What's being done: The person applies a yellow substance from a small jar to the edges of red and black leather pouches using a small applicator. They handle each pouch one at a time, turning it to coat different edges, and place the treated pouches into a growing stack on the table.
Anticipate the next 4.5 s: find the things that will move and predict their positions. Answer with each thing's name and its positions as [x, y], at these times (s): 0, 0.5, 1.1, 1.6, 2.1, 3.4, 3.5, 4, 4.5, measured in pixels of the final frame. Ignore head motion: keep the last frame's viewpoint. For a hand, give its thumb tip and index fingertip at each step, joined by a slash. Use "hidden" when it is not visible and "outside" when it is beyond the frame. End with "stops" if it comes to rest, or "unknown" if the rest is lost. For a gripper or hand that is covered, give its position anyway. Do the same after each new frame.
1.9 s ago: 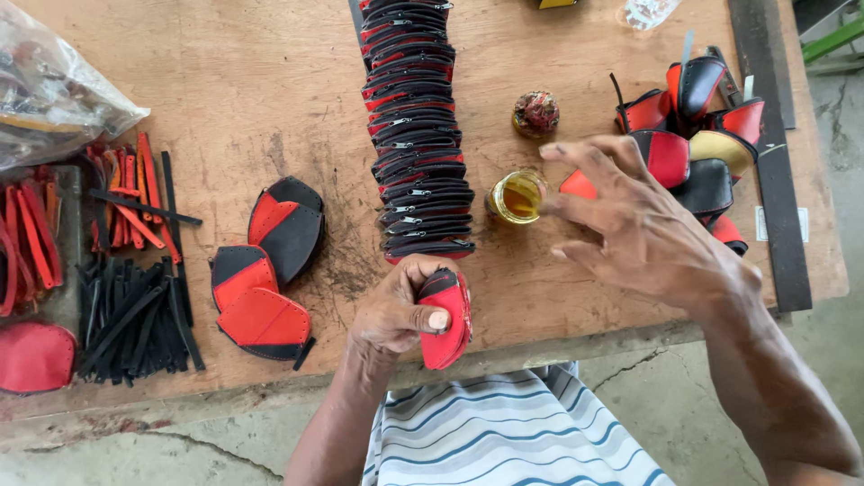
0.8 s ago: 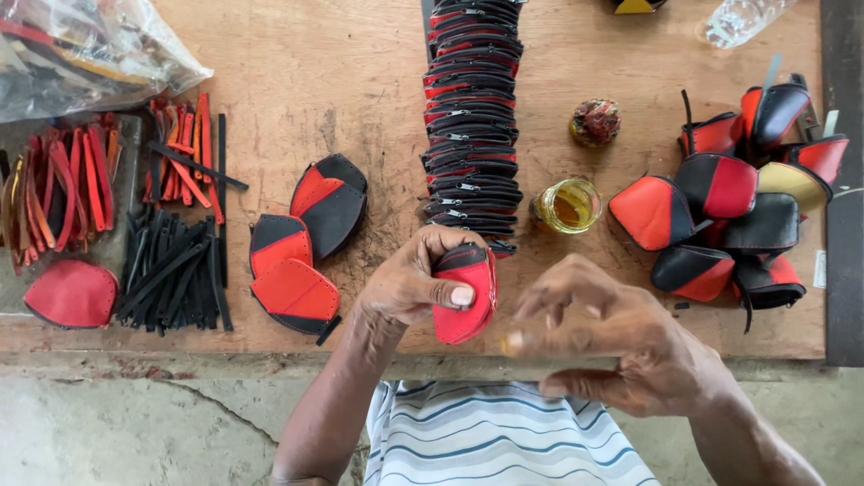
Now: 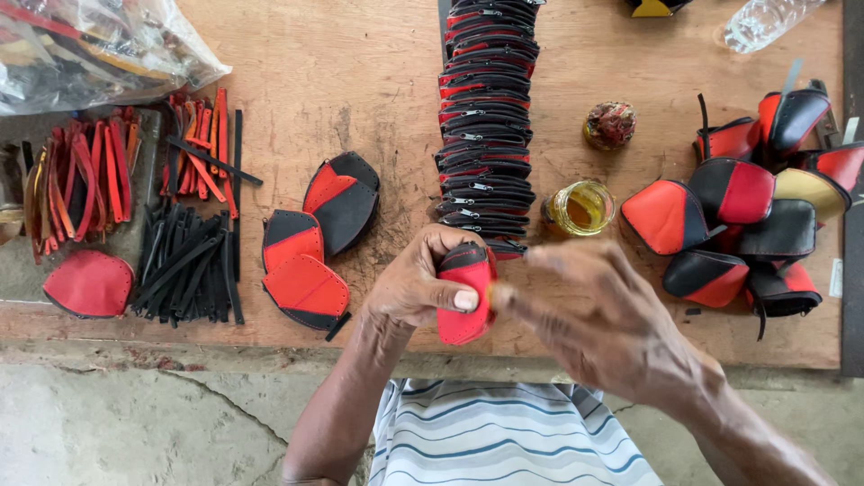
red leather pouch with black corner: [464, 294] [462, 273] [477, 281] [491, 287] [502, 297] [486, 251] [486, 248] [485, 268] [485, 293]
left hand: [470, 303]/[483, 275] [466, 268]/[477, 247] [475, 285]/[487, 233] [491, 292]/[504, 248] [509, 311]/[514, 265] [490, 235]/[498, 201] [492, 230]/[503, 199] [487, 268]/[500, 238] [480, 301]/[507, 257]
right hand: [527, 325]/[498, 297] [514, 313]/[490, 264] [613, 262]/[603, 211] [615, 260]/[610, 209] [626, 376]/[604, 254] [554, 303]/[518, 272] [554, 284]/[537, 238] [536, 333]/[508, 302] [527, 312]/[507, 234]

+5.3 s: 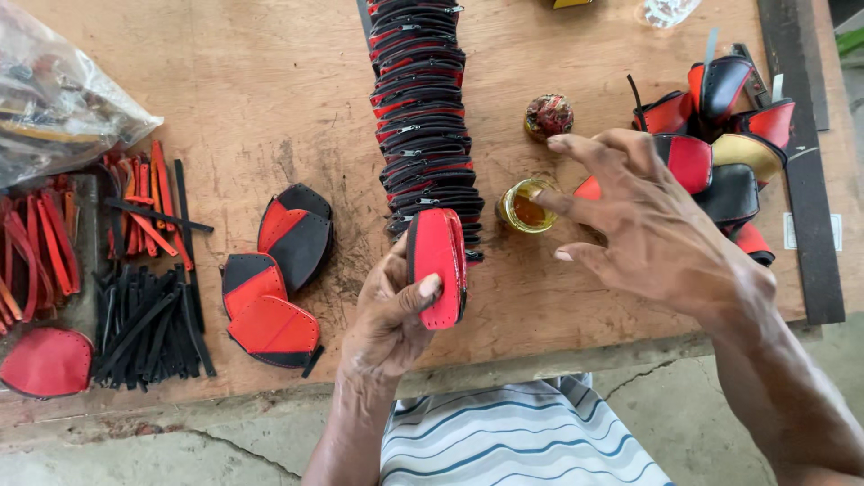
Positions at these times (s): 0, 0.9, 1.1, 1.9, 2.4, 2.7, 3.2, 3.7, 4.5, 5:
red leather pouch with black corner: [439, 267] [449, 271] [447, 280] [430, 263] [421, 242] [417, 236] [412, 232] [410, 231] [426, 251] [415, 306]
left hand: [437, 281]/[442, 215] [451, 286]/[455, 229] [450, 295]/[456, 234] [427, 259]/[433, 220] [409, 237]/[418, 218] [404, 234]/[414, 217] [399, 230]/[408, 211] [399, 230]/[411, 209] [419, 258]/[429, 219] [413, 312]/[431, 264]
right hand: [565, 263]/[545, 203] [637, 248]/[694, 172] [549, 355]/[530, 228] [499, 377]/[460, 256] [490, 292]/[456, 263] [497, 279]/[441, 269] [491, 273]/[439, 273] [486, 275]/[431, 276] [505, 274]/[448, 269] [516, 289]/[482, 252]

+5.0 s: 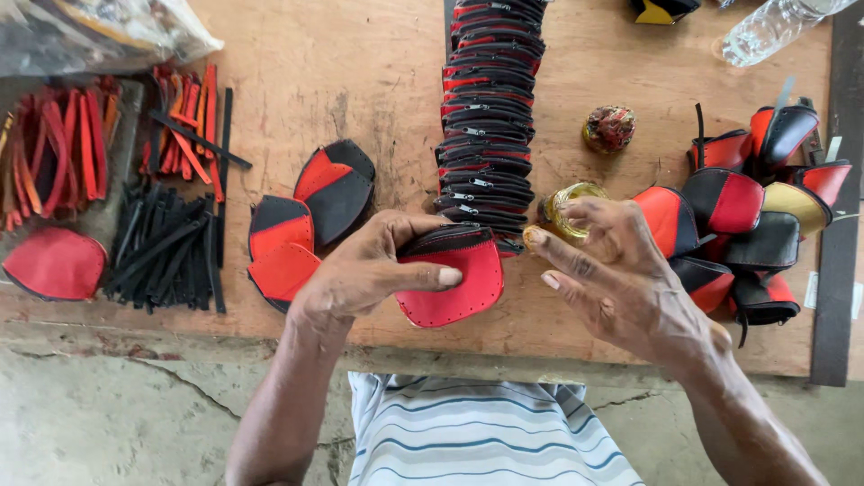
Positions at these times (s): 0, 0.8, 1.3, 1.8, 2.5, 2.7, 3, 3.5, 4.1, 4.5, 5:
red leather pouch with black corner: [452, 278] [457, 294] [460, 292] [459, 286] [449, 256] [450, 251] [445, 242] [445, 234] [443, 236] [442, 231] [434, 218]
left hand: [453, 283]/[475, 241] [465, 307]/[492, 267] [470, 300]/[484, 273] [465, 293]/[487, 252] [455, 259]/[458, 213] [454, 254]/[457, 209] [451, 247]/[456, 203] [447, 235]/[443, 193] [441, 238]/[439, 192] [437, 227]/[435, 182] [429, 212]/[424, 178]
right hand: [551, 284]/[534, 239] [581, 287]/[519, 263] [552, 287]/[516, 265] [545, 291]/[514, 268] [542, 311]/[506, 295] [544, 277]/[508, 239] [538, 264]/[504, 226] [545, 299]/[483, 271] [539, 304]/[488, 272] [523, 298]/[489, 251] [526, 298]/[486, 267]

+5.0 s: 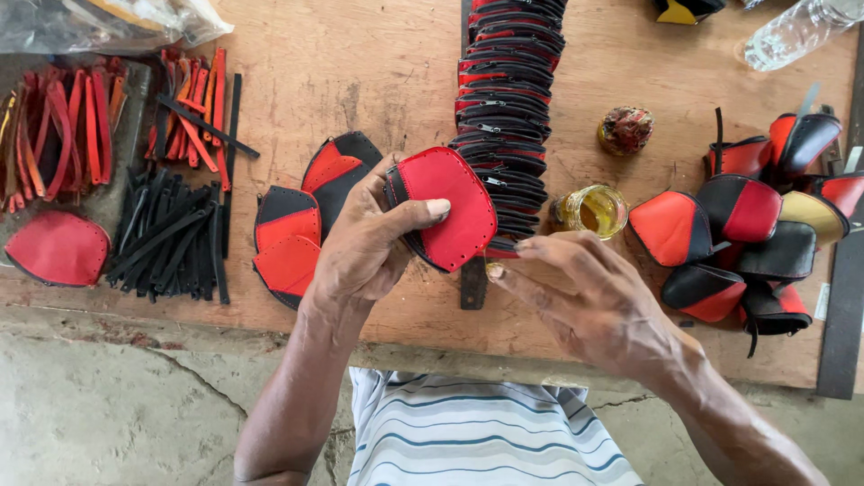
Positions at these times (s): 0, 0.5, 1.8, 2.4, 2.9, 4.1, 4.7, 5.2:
red leather pouch with black corner: [443, 209] [444, 208] [457, 214] [483, 222] [493, 263] [487, 289] [483, 288] [483, 277]
left hand: [438, 204]/[433, 167] [441, 200]/[432, 167] [443, 212]/[398, 160] [463, 241]/[455, 178] [490, 253]/[497, 231] [496, 279]/[508, 248] [490, 275]/[502, 243] [485, 268]/[491, 230]
right hand: [533, 294]/[496, 262] [526, 294]/[493, 257] [599, 282]/[604, 225] [611, 259]/[606, 219] [658, 282]/[692, 215] [569, 343]/[557, 275] [586, 359]/[567, 274] [566, 346]/[544, 257]

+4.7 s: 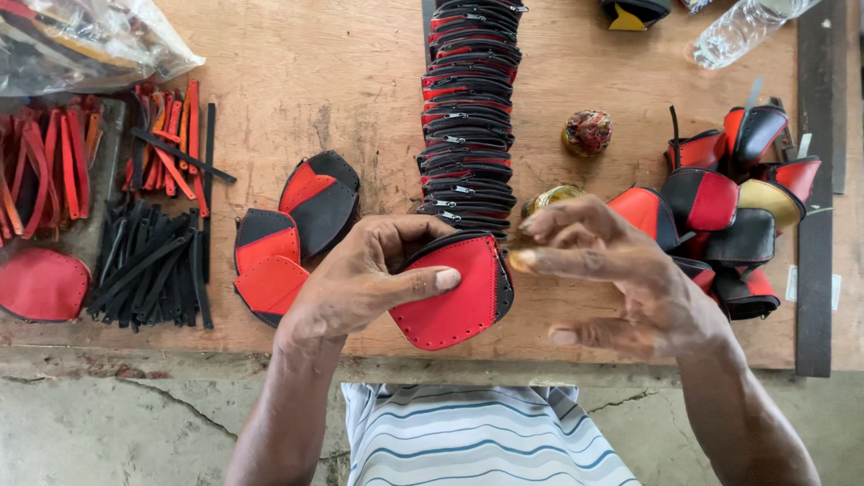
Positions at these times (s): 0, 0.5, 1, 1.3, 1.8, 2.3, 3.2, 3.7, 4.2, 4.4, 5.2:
red leather pouch with black corner: [452, 290] [451, 279] [445, 265] [447, 267] [441, 251] [445, 248] [424, 212] [421, 208] [419, 209] [421, 208] [449, 299]
left hand: [457, 277]/[469, 247] [451, 270]/[457, 235] [438, 260]/[444, 215] [441, 261]/[445, 211] [429, 241]/[429, 201] [428, 235]/[430, 195] [408, 209]/[399, 173] [409, 204]/[393, 177] [407, 201]/[389, 180] [409, 204]/[391, 181] [457, 290]/[473, 257]
right hand: [553, 350]/[527, 270] [534, 340]/[505, 255] [532, 344]/[502, 275] [523, 323]/[510, 235] [513, 314]/[487, 247] [513, 309]/[496, 233] [513, 286]/[476, 243] [524, 269]/[483, 235] [513, 285]/[470, 256] [515, 269]/[479, 234] [526, 281]/[497, 234]

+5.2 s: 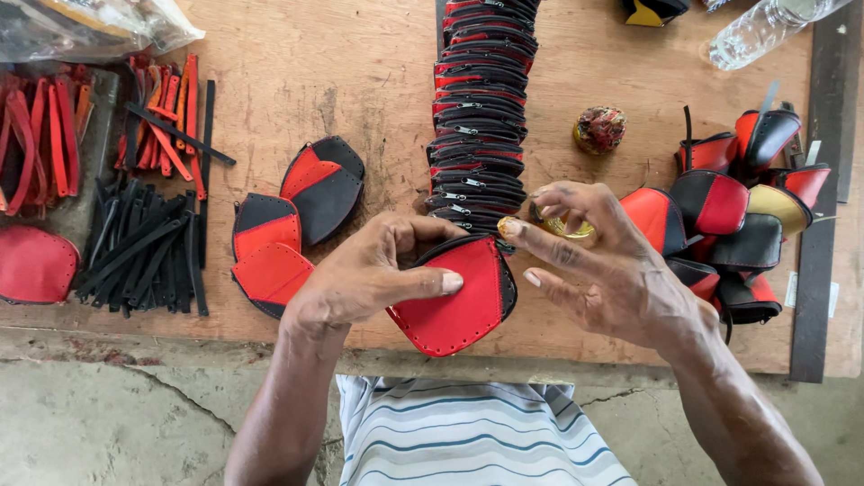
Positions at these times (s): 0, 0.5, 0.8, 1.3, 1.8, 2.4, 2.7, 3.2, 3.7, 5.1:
red leather pouch with black corner: [454, 294] [452, 271] [452, 254] [443, 230] [477, 307] [489, 279] [491, 269] [490, 265] [482, 267] [482, 267]
black leather pouch with orange-red patch: [323, 188] [323, 188] [323, 188] [323, 188] [323, 188] [323, 188] [323, 188] [323, 188] [323, 188] [426, 283]
left hand: [462, 286]/[478, 252] [455, 258]/[466, 226] [446, 244]/[452, 206] [429, 222]/[432, 185] [450, 351]/[487, 328] [484, 282]/[488, 271] [490, 274]/[492, 263] [488, 274]/[494, 259] [439, 245]/[446, 220] [408, 319]/[451, 240]
right hand: [531, 278]/[506, 229] [530, 280]/[503, 241] [529, 276]/[506, 236] [525, 330]/[494, 314] [596, 271]/[601, 246] [620, 265]/[632, 239] [622, 260]/[637, 232] [612, 264]/[625, 234] [556, 290]/[556, 256] [598, 267]/[596, 218]

